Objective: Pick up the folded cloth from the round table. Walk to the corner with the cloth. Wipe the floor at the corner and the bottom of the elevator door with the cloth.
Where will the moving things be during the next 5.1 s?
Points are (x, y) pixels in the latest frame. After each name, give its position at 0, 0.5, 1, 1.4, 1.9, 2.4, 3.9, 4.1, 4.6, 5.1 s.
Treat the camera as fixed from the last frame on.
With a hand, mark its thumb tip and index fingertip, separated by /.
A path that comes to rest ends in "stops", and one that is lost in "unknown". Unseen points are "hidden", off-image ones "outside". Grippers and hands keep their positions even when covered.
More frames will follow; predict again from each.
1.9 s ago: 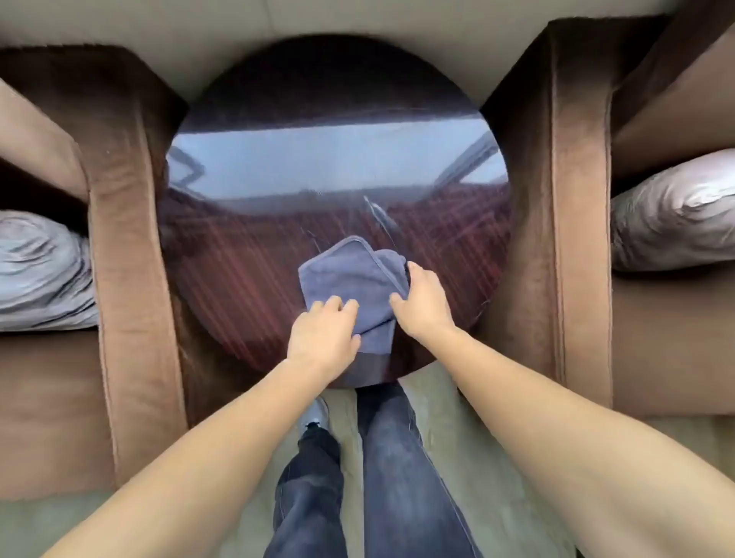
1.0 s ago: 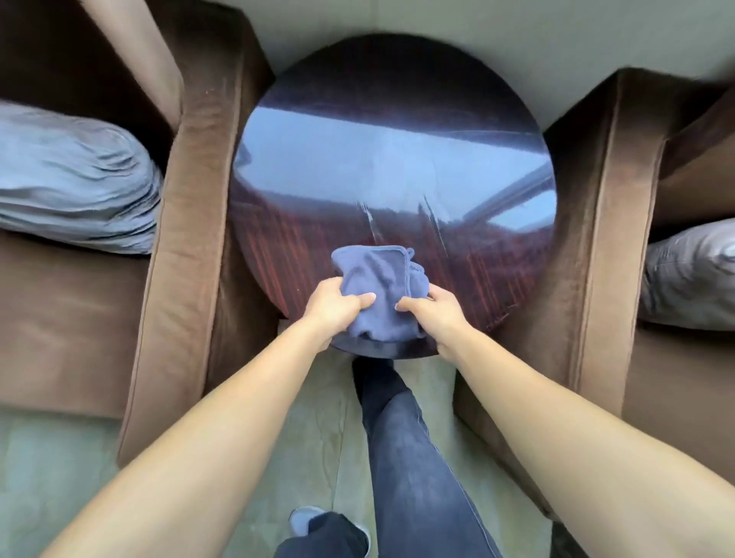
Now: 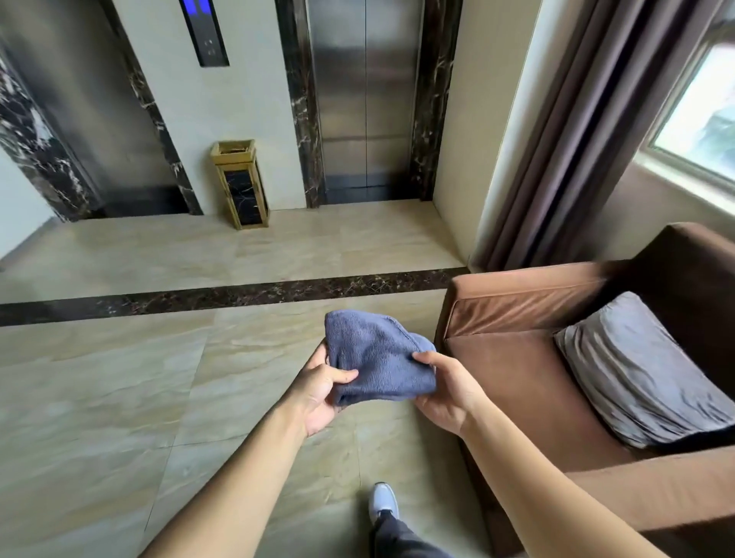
folded blue-gray cloth: (377, 358) (352, 248) (344, 209) (363, 191) (413, 183) (421, 164) (452, 265) (452, 264) (463, 275) (481, 275)
left hand: (358, 379)/(358, 338) (338, 262)/(341, 239) (335, 202)/(342, 209) (360, 182)/(366, 192) (409, 176)/(409, 183) (416, 157)/(415, 163) (447, 262)/(448, 261) (444, 266)/(448, 264) (441, 266)/(443, 260) (448, 268)/(451, 261)
right hand: (407, 359)/(391, 344) (373, 239)/(368, 237) (353, 196)/(353, 202) (368, 182)/(374, 188) (424, 182)/(426, 179) (432, 163)/(430, 162) (457, 268)/(462, 269) (452, 261)/(460, 258) (458, 271)/(467, 271) (478, 267)/(483, 272)

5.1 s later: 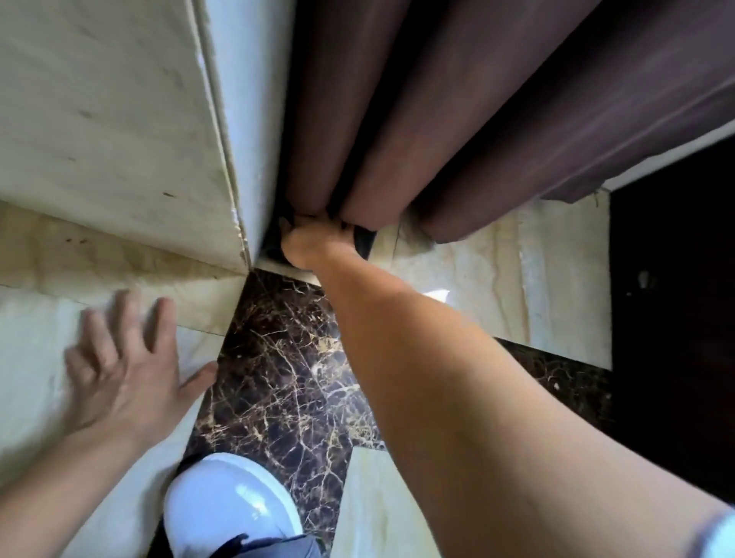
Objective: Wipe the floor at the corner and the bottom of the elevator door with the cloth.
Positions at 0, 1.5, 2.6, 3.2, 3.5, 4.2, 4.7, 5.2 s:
folded blue-gray cloth: (322, 238) (156, 349) outside outside outside outside outside outside
left hand: (216, 364)/(158, 308) (39, 381)/outside outside outside outside outside outside outside
right hand: (284, 224)/(298, 211) (131, 388)/(80, 363) outside outside outside outside outside outside

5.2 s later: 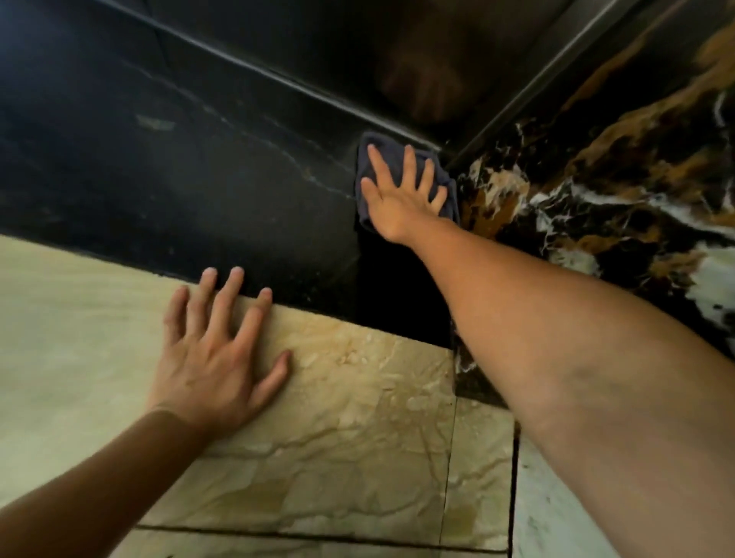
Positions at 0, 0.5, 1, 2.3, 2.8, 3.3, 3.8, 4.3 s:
folded blue-gray cloth: (404, 186) (389, 475) (386, 348) hidden outside outside outside outside
left hand: (285, 355)/(259, 294) (287, 351)/(260, 293) (318, 355)/(279, 312) unknown
right hand: (364, 179)/(372, 151) (327, 496)/(338, 426) (361, 367)/(396, 309) unknown

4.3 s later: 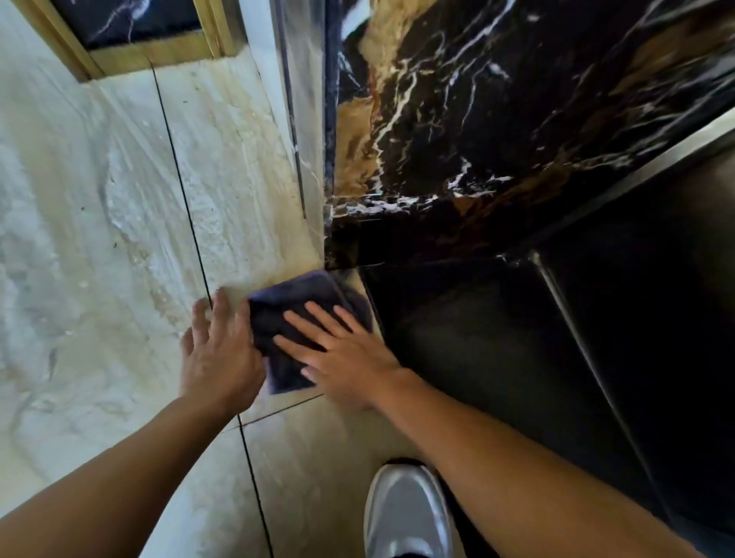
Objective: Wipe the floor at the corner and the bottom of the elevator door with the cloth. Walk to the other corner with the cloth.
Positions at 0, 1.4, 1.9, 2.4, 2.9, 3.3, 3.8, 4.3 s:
folded blue-gray cloth: (308, 329) (216, 93) (228, 162) (268, 298) (304, 350) outside hidden hidden
left hand: (254, 347)/(241, 298) (233, 335)/(221, 329) (228, 331)/(218, 319) (233, 331)/(219, 317) (266, 367)/(252, 349) outside unknown
right hand: (306, 362)/(283, 324) (171, 103)/(194, 83) (188, 184)/(183, 155) (248, 349)/(233, 317) (297, 339)/(316, 322) (149, 520)/(151, 496) unknown

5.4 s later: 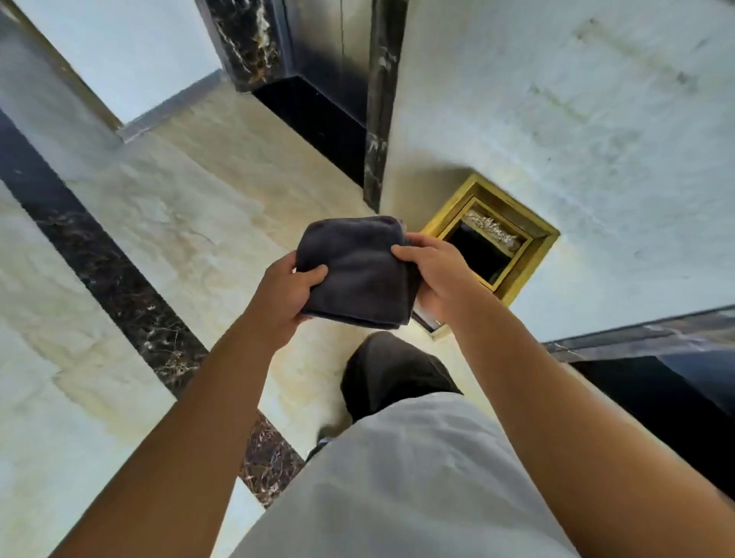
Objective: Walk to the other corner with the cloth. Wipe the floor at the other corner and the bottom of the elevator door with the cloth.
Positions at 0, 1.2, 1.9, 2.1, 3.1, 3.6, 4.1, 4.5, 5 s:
folded blue-gray cloth: (357, 272) (355, 222) (392, 248) (402, 254) (371, 228) (348, 188) (348, 198) (374, 151) (358, 168)
left hand: (327, 263)/(328, 249) (345, 214)/(348, 215) (358, 227)/(363, 221) (340, 211)/(342, 200) (334, 209)/(339, 201) (332, 181)/(330, 171) stops
right hand: (390, 251)/(390, 239) (369, 226)/(372, 220) (385, 245)/(400, 244) (396, 248)/(410, 254) (363, 227)/(370, 220) (339, 187)/(345, 179) (340, 197)/(347, 191) (365, 150)/(371, 143) (347, 169)/(352, 161)

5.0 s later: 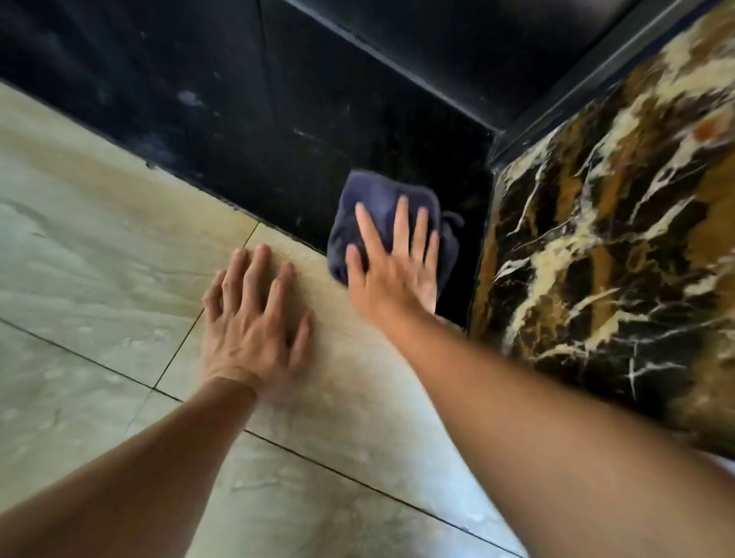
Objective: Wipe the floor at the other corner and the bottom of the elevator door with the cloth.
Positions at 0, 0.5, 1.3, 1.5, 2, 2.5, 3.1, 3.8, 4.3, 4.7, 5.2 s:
folded blue-gray cloth: (389, 234) (384, 322) hidden hidden outside outside outside outside outside outside outside
left hand: (308, 313)/(283, 263) (305, 316)/(280, 266) outside outside outside outside outside outside outside outside outside
right hand: (347, 246)/(355, 202) (337, 345)/(354, 296) unknown

